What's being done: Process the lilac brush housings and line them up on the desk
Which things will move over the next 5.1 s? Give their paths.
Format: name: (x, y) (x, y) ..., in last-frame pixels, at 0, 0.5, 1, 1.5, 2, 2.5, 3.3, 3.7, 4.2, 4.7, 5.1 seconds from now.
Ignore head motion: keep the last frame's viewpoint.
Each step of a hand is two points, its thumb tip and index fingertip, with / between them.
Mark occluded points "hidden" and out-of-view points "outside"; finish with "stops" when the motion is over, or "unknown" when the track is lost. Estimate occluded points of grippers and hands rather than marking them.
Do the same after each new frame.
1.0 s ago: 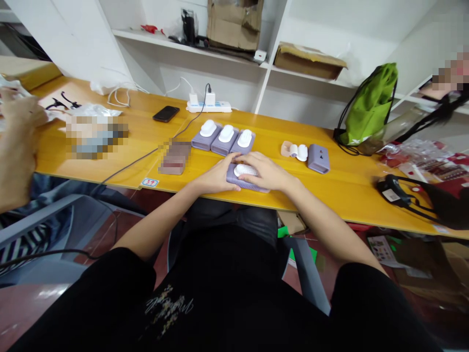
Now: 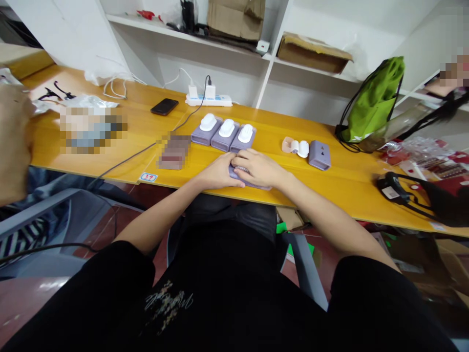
lilac brush housing: (320, 154) (320, 154) (320, 154) (320, 154) (320, 154) (320, 154) (318, 151) (316, 147) (316, 144) (333, 157) (325, 154)
translucent pink cap: hidden (267, 180) (266, 180) (270, 178) (287, 173) (286, 162) stops
right hand: (234, 172)/(233, 171) (253, 179)/(252, 169) (254, 179)/(256, 171) (258, 192)/(256, 167) (276, 185)/(277, 159) (280, 165)/(281, 155) (312, 162)/(312, 148) (299, 158)/(308, 139) (304, 144)/(309, 133) (336, 153)/(334, 156) (330, 154)/(326, 148)

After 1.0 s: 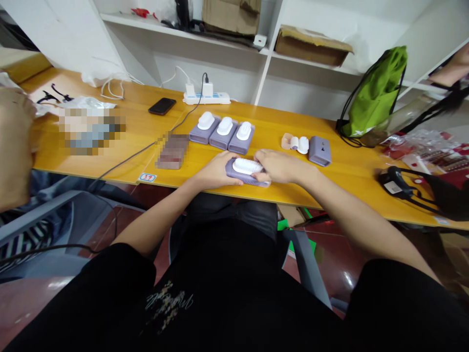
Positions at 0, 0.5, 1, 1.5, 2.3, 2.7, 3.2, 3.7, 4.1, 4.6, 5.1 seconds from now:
lilac brush housing: (320, 151) (320, 151) (320, 151) (320, 151) (318, 146) (317, 142) (316, 139) (334, 152) (326, 149) (331, 151) (331, 151)
translucent pink cap: (266, 177) (269, 175) (287, 169) (286, 159) stops
left hand: (243, 185)/(242, 161) (243, 185)/(243, 160) (239, 183)/(237, 161) (240, 184)/(238, 162) (240, 184)/(238, 161) (240, 184)/(238, 161) (240, 184)/(239, 162) (240, 184)/(238, 161) (240, 184)/(239, 161) (240, 185)/(239, 161) (240, 186)/(233, 142)
right hand: (253, 176)/(256, 168) (258, 189)/(255, 164) (276, 181)/(276, 156) (280, 162)/(281, 151) (312, 158)/(312, 143) (299, 154)/(308, 134) (304, 140)/(309, 128) (337, 147)/(335, 151) (330, 149)/(327, 143) (294, 138)/(296, 133) (232, 177)/(224, 165)

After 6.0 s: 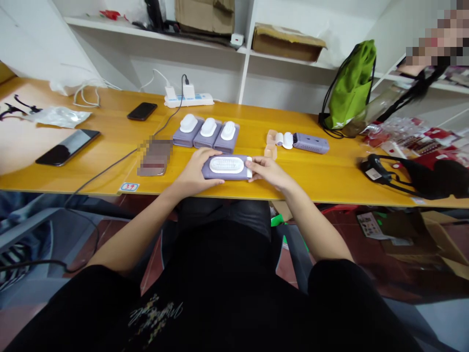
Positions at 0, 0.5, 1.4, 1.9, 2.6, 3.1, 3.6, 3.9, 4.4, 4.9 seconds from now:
white oval brush insert: (226, 164) (226, 174) (225, 167) (228, 167) (223, 161) (215, 156) (220, 155) (227, 164) stops
small white roller insert: (249, 167) (249, 162) (278, 155) (281, 153) (278, 153) stops
left hand: (224, 180)/(222, 154) (244, 171)/(249, 158) (242, 165)/(250, 156) (238, 170)/(245, 154) (220, 182)/(216, 137) (211, 181)/(215, 135) (216, 177)/(219, 141) (225, 182)/(223, 152) (228, 184)/(224, 160) (229, 185)/(224, 159)
right hand: (244, 163)/(246, 168) (235, 171)/(244, 167) (271, 151)/(274, 148) (275, 149)/(281, 150) (251, 155)/(248, 147) (227, 174)/(226, 155) (235, 172)/(232, 155) (246, 171)/(238, 162) (234, 170)/(243, 168) (232, 171)/(238, 166)

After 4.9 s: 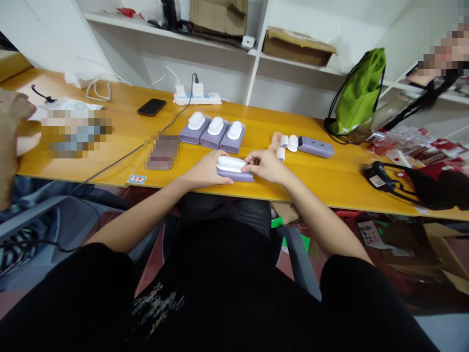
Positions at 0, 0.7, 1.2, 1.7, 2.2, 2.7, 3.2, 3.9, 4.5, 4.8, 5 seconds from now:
lilac brush housing: (316, 148) (316, 148) (316, 148) (316, 148) (316, 148) (316, 148) (319, 150) (308, 137) (310, 134) stops
white oval brush insert: (232, 163) (229, 162) (230, 164) (236, 153) (301, 158) (293, 161) (294, 157) (285, 143) (289, 139) stops
translucent pink cap: (273, 148) (273, 148) (273, 148) (273, 148) (273, 148) (273, 148) (276, 154) (274, 145) (273, 137) stops
small white roller insert: (281, 154) (281, 154) (281, 154) (281, 154) (281, 154) (281, 154) (285, 156) (283, 147) (282, 139) stops
translucent pink cap: (277, 138) (277, 138) (277, 138) (277, 138) (277, 138) (277, 138) (278, 140) (274, 129) stops
small white roller insert: (284, 141) (284, 141) (284, 141) (284, 141) (284, 141) (284, 141) (286, 141) hidden hidden (280, 129) (280, 129)
white oval brush insert: (293, 143) (293, 143) (293, 143) (293, 143) (293, 143) (293, 143) (295, 142) (288, 130) stops
left hand: (233, 185)/(229, 159) (231, 183)/(223, 144) (232, 183)/(226, 144) (233, 182)/(228, 145) (232, 182)/(231, 149) (264, 178)/(277, 144) (285, 172)/(289, 138) (286, 158)/(284, 131) (286, 141)/(291, 111) (244, 161)/(253, 133) (220, 184)/(226, 157)
right hand: (236, 171)/(242, 167) (228, 169)/(228, 161) (230, 166)/(227, 164) (239, 153)/(238, 151) (297, 153)/(299, 156) (292, 167)/(298, 149) (292, 151)/(297, 139) (284, 137)/(287, 130) (288, 118)/(289, 114) (262, 164)/(259, 144) (243, 185)/(243, 157)

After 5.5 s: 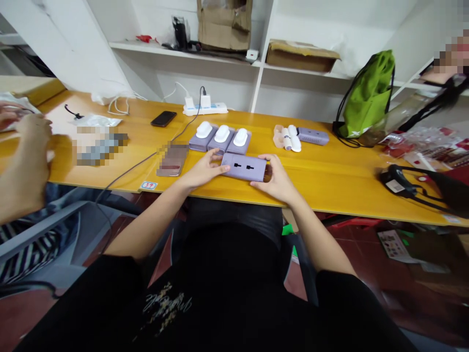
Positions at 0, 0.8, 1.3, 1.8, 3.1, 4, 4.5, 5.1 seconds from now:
lilac brush housing: (243, 167) (238, 163) (243, 166) (243, 167) (325, 167) (315, 146) stops
lilac housing with white brush: (240, 141) (240, 141) (240, 141) (240, 141) (240, 141) (240, 141) (240, 141) (248, 175)
left hand: (230, 168)/(223, 151) (235, 164)/(252, 149) (238, 170)/(256, 160) (242, 177)/(252, 154) (230, 178)/(236, 163) (229, 181)/(237, 173) (229, 181)/(237, 176) (244, 185)/(237, 150)
right hand: (250, 183)/(256, 158) (257, 154)/(257, 151) (254, 173)/(255, 156) (252, 175)/(251, 159) (329, 173)/(324, 160) (315, 153)/(320, 137) (246, 138)/(246, 122) (237, 174)/(242, 167)

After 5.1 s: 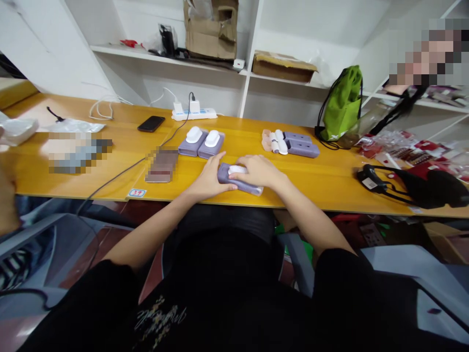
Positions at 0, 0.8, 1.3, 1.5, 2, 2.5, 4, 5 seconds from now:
left hand: (236, 187)/(228, 153) (235, 192)/(230, 170) (235, 193)/(231, 171) (235, 192)/(230, 171) (236, 190)/(230, 164) (240, 196)/(237, 147) (238, 194)/(236, 169) (226, 172)/(227, 154)
right hand: (228, 176)/(233, 169) (235, 183)/(225, 169) (246, 180)/(249, 179) (246, 180)/(249, 179) (251, 168)/(246, 172) (245, 174)/(231, 170) (238, 177)/(238, 174) (243, 185)/(243, 184)

